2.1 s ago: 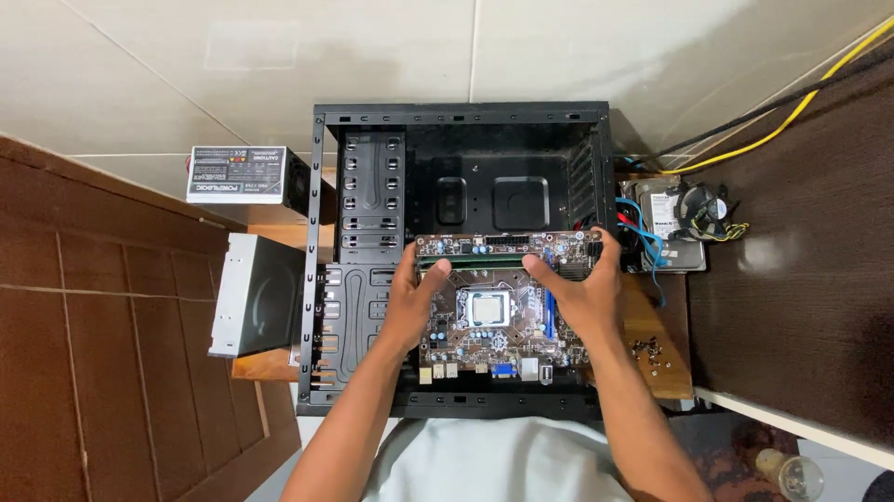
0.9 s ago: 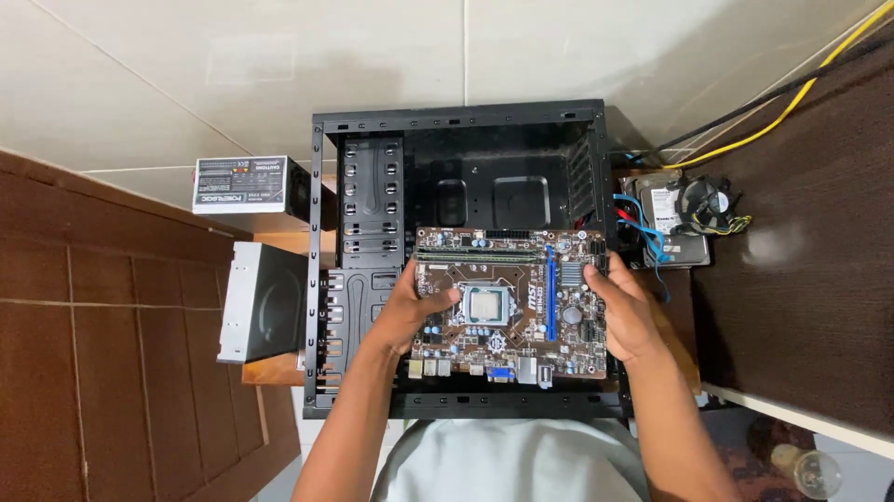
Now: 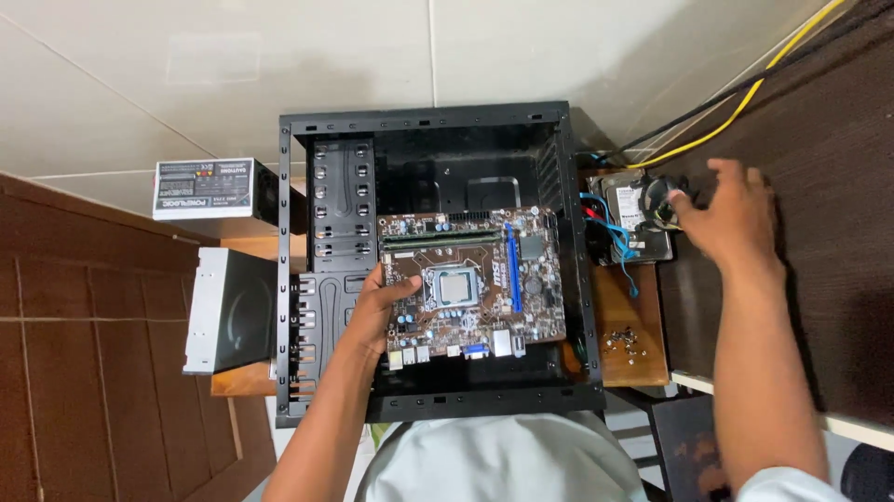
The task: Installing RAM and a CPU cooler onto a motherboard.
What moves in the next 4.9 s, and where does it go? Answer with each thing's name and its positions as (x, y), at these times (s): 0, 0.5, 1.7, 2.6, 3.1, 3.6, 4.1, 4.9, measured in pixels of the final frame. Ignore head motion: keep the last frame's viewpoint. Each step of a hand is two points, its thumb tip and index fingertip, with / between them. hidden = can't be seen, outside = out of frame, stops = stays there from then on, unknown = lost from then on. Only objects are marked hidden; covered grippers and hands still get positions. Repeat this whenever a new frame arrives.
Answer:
brown MSI motherboard: (471, 284) (472, 276) (472, 284) (465, 273) (453, 239) (463, 265) (474, 276) (476, 276)
round CPU cooler with black fan: (668, 202) (668, 198) (610, 248) (631, 232) (636, 271) (621, 266) (644, 249) (501, 296)
left hand: (422, 283)/(413, 264) (413, 278)/(403, 260) (413, 278)/(382, 258) (411, 303)/(399, 283) (418, 319)/(427, 273) (322, 363)/(404, 336) (412, 327)/(417, 275) (435, 315)/(435, 269)
right hand: (677, 195)/(711, 164) (633, 205)/(692, 188) (583, 292)/(677, 211) (614, 278)/(670, 180) (693, 305)/(633, 220) (676, 287)/(617, 227) (685, 284)/(641, 206) (491, 346)/(503, 246)

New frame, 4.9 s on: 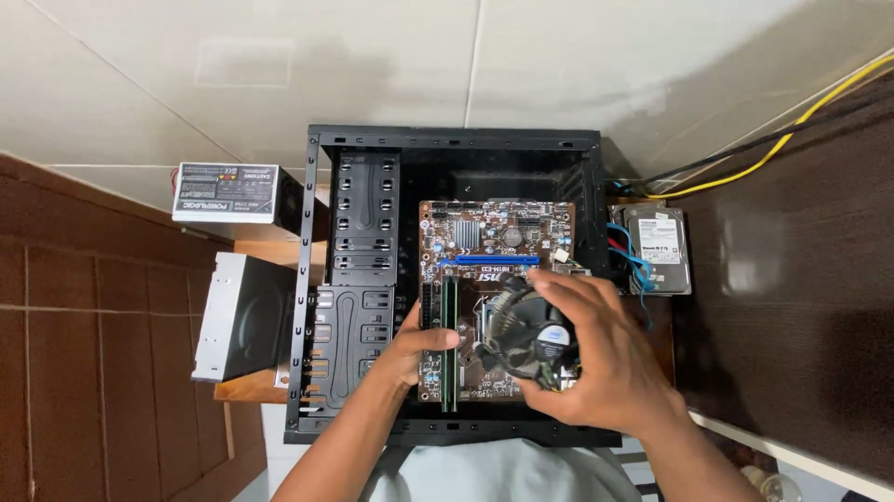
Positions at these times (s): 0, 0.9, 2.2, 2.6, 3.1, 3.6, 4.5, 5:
round CPU cooler with black fan: (534, 332) (529, 319) (567, 316) (511, 321) (500, 330) (495, 329) (505, 327) (506, 327)
left hand: (454, 339)/(453, 290) (453, 327)/(442, 280) (456, 330)/(447, 275) (460, 331)/(457, 274) (476, 338)/(460, 268) (460, 326)/(441, 273) (474, 319)/(437, 260) (477, 329)/(446, 264)
right hand: (517, 380)/(541, 284) (510, 363)/(542, 275) (537, 340)/(557, 274) (472, 345)/(512, 287) (472, 329)/(501, 276) (521, 382)/(471, 296) (474, 283)/(472, 284) (490, 288)/(475, 287)

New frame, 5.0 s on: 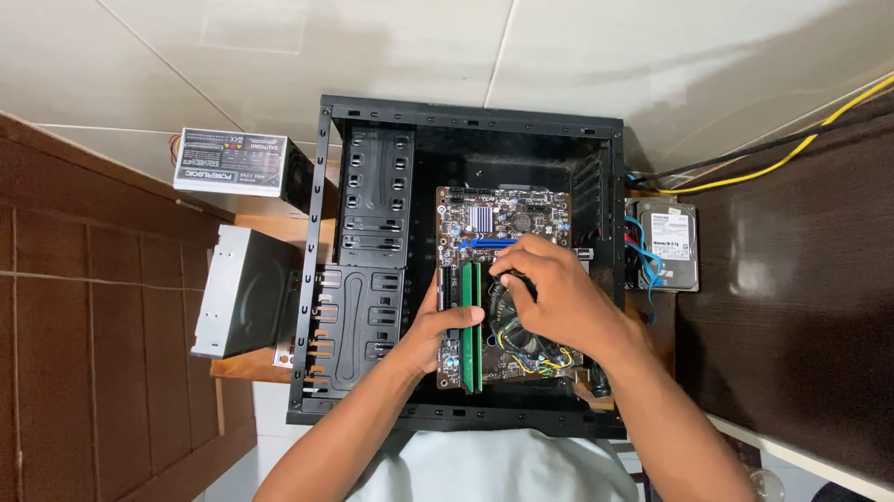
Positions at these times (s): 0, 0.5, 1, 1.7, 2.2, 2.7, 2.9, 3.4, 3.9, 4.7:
brown MSI motherboard: (507, 284) (499, 281) (497, 274) (505, 276) (511, 275) (520, 282) (521, 282) (523, 283) (525, 283) (512, 296)
round CPU cooler with black fan: (522, 317) (516, 310) (545, 311) (525, 319) (524, 330) (529, 340) (529, 340) (530, 343) (529, 343) (525, 331)
left hand: (492, 316)/(459, 249) (480, 313)/(449, 248) (469, 312)/(446, 252) (482, 324)/(466, 248) (480, 345)/(477, 273) (486, 353)/(487, 282) (486, 352)/(487, 277) (489, 353)/(487, 282) (491, 354)/(490, 282) (489, 329)/(485, 276)
right hand: (508, 275)/(492, 274) (522, 355)/(499, 257) (529, 356)/(559, 252) (525, 364)/(507, 278) (524, 370)/(507, 311) (527, 367)/(512, 320) (528, 365)/(511, 321) (530, 369)/(513, 325) (529, 372)/(513, 325) (521, 375)/(495, 285)

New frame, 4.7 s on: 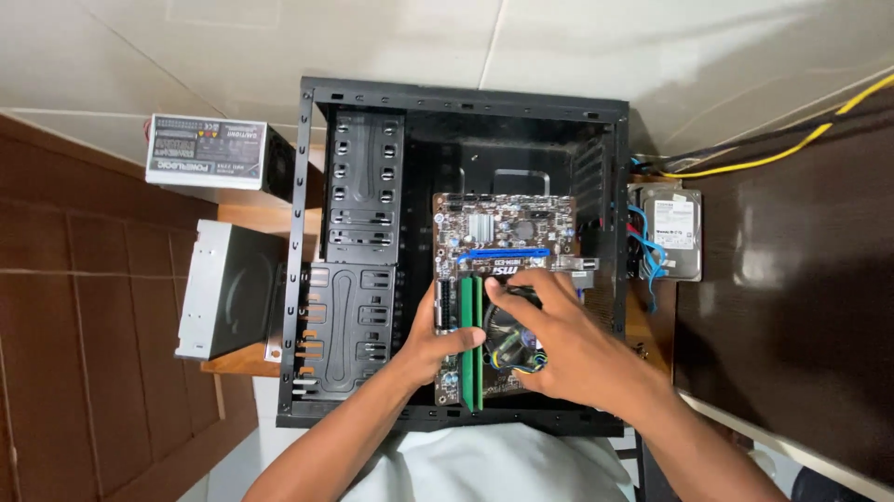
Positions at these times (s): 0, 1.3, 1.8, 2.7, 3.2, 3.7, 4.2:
left hand: (482, 332)/(478, 274) (490, 317)/(477, 257) (477, 315)/(465, 270) (502, 311)/(452, 240) (492, 314)/(461, 243) (481, 314)/(464, 252) (490, 299)/(437, 237)
right hand: (516, 376)/(488, 285) (499, 285)/(498, 288) (490, 291)/(486, 298) (534, 247)/(526, 258) (507, 250)/(514, 276) (490, 289)/(494, 293) (487, 268)/(493, 279)

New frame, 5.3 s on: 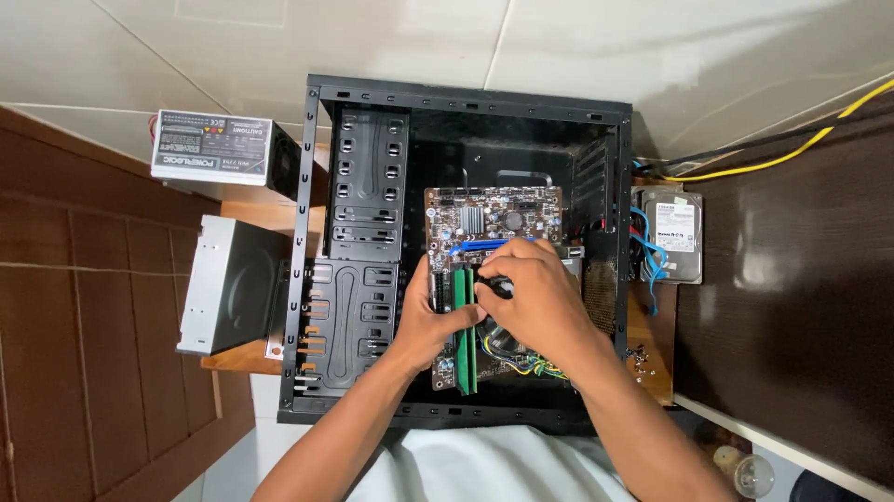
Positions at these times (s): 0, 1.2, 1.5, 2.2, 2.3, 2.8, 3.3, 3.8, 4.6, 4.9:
brown MSI motherboard: (500, 286) (497, 287) (491, 279) (492, 278) (491, 277) (497, 275) (521, 253) (520, 259) (496, 258) (506, 296)
round CPU cooler with black fan: (515, 319) (513, 311) (503, 297) (504, 297) (502, 296) (508, 289) (542, 271) (528, 281) (510, 275) (511, 313)
left hand: (485, 310)/(466, 252) (468, 298)/(455, 246) (451, 290)/(441, 249) (448, 293)/(432, 253) (448, 295)/(431, 254) (449, 288)/(447, 253) (419, 328)/(457, 272) (505, 323)/(479, 270) (491, 308)/(461, 263) (501, 317)/(477, 274)
right hand: (483, 287)/(484, 279) (541, 361)/(513, 268) (590, 284)/(630, 214) (532, 318)/(557, 267) (548, 303)/(560, 267) (549, 329)/(562, 264) (566, 322)/(578, 279) (550, 337)/(583, 287) (585, 294)/(592, 292) (490, 317)/(500, 327)

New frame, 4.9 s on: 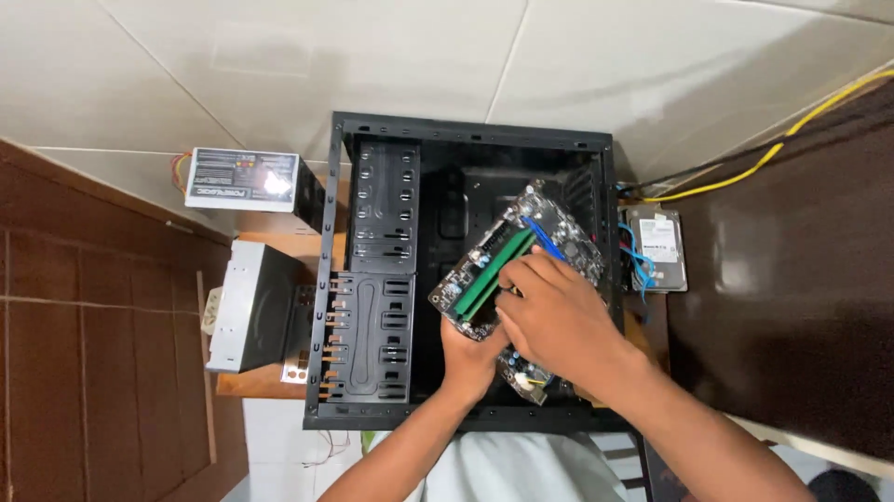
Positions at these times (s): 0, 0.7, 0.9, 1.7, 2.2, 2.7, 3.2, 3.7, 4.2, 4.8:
brown MSI motherboard: (517, 287) (511, 272) (511, 271) (538, 273) (555, 284) (535, 270) (526, 274) (542, 296) (531, 292) (523, 298)
round CPU cooler with black fan: (522, 301) (518, 288) (518, 287) (529, 286) (545, 279) (526, 267) (519, 271) (533, 287) (521, 281) (520, 286)
left hand: (514, 305)/(490, 270) (509, 303)/(483, 268) (508, 301)/(482, 266) (502, 298)/(486, 274) (435, 293)/(477, 269) (505, 319)/(489, 279) (504, 302)/(468, 257) (513, 305)/(500, 278) (510, 298)/(497, 266) (494, 313)/(484, 283)
right hand: (505, 305)/(514, 314) (485, 289)/(502, 305) (483, 291)/(500, 303) (612, 258)/(625, 200) (614, 261)/(641, 209) (604, 276)/(651, 240) (607, 266)/(656, 230) (488, 300)/(497, 293) (468, 292)/(482, 286) (479, 303)/(481, 286)

